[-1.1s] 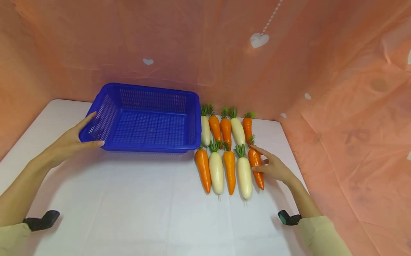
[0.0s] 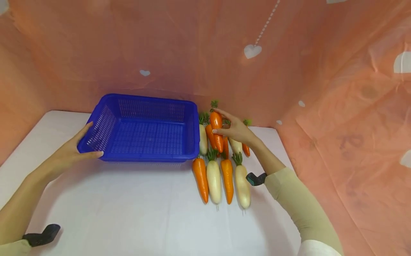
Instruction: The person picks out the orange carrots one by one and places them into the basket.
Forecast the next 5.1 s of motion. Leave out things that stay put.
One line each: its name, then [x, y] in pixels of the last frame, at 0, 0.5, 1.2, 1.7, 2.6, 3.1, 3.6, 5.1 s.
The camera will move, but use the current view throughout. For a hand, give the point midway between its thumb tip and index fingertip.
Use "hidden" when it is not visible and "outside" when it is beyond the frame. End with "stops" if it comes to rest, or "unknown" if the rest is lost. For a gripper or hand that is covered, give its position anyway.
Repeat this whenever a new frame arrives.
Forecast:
orange carrot: [217, 130] [190, 122] [151, 121] [135, 128] [119, 136] stops
right hand: [211, 119] [182, 112] [142, 111] [126, 119] [111, 129] [122, 124] [149, 115] [239, 127]

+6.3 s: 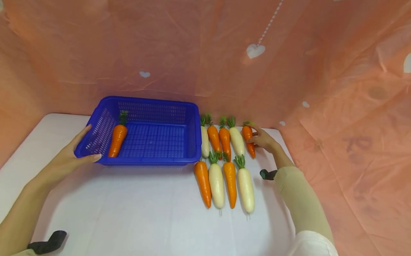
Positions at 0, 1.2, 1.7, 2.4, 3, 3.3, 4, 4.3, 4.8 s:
orange carrot: [249, 140] [212, 128] [183, 126] [149, 134] [134, 139] stops
right hand: [245, 133] [206, 116] [177, 116] [142, 125] [126, 133] [124, 134] [139, 129] [155, 126] [188, 132]

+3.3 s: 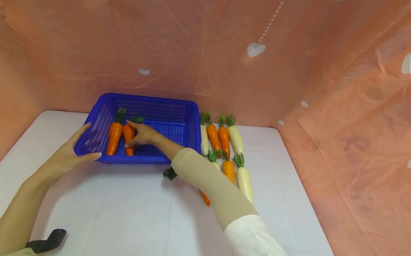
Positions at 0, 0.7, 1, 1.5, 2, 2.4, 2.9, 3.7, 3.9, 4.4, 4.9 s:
light orange carrot: [229, 171] [229, 171] [229, 171] [229, 171] [229, 171] [229, 171] [228, 180] [228, 176] [229, 169] [220, 148] [192, 133]
right hand: [123, 132] [138, 126] [155, 124] [188, 130] [214, 151] [226, 164] [225, 168] [224, 164] [225, 158] [214, 136] [186, 122]

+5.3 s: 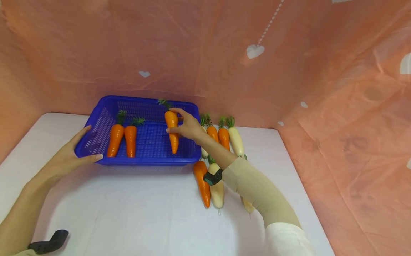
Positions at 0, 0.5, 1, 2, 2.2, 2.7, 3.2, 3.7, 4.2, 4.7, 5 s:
light orange carrot: [173, 130] [157, 133] [148, 138] [144, 140] stops
right hand: [165, 120] [150, 124] [139, 130] [146, 124] [154, 118] [183, 115] [213, 123] [222, 131] [219, 133] [218, 132] [219, 127]

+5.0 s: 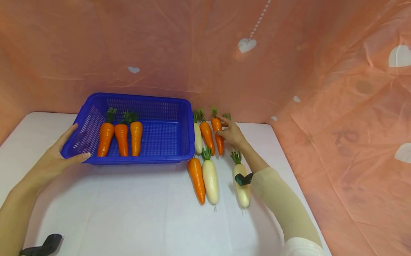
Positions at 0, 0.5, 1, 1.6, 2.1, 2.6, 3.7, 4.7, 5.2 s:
orange carrot: [218, 134] [209, 126] [182, 122] [158, 129] [151, 133] [148, 137] stops
right hand: [213, 123] [204, 115] [175, 110] [150, 118] [143, 123] [141, 130] [178, 115] [207, 125] [202, 128]

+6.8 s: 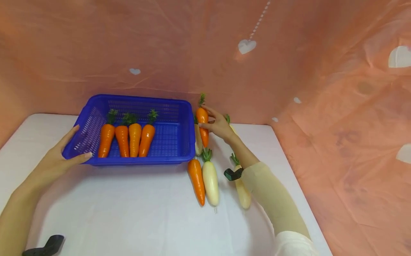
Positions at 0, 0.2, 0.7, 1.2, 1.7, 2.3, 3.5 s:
orange carrot: [204, 125] [197, 122] [178, 125] [164, 129] [160, 134] [158, 138] [158, 138]
right hand: [197, 115] [191, 112] [172, 114] [158, 119] [154, 125] [155, 129] [192, 152]

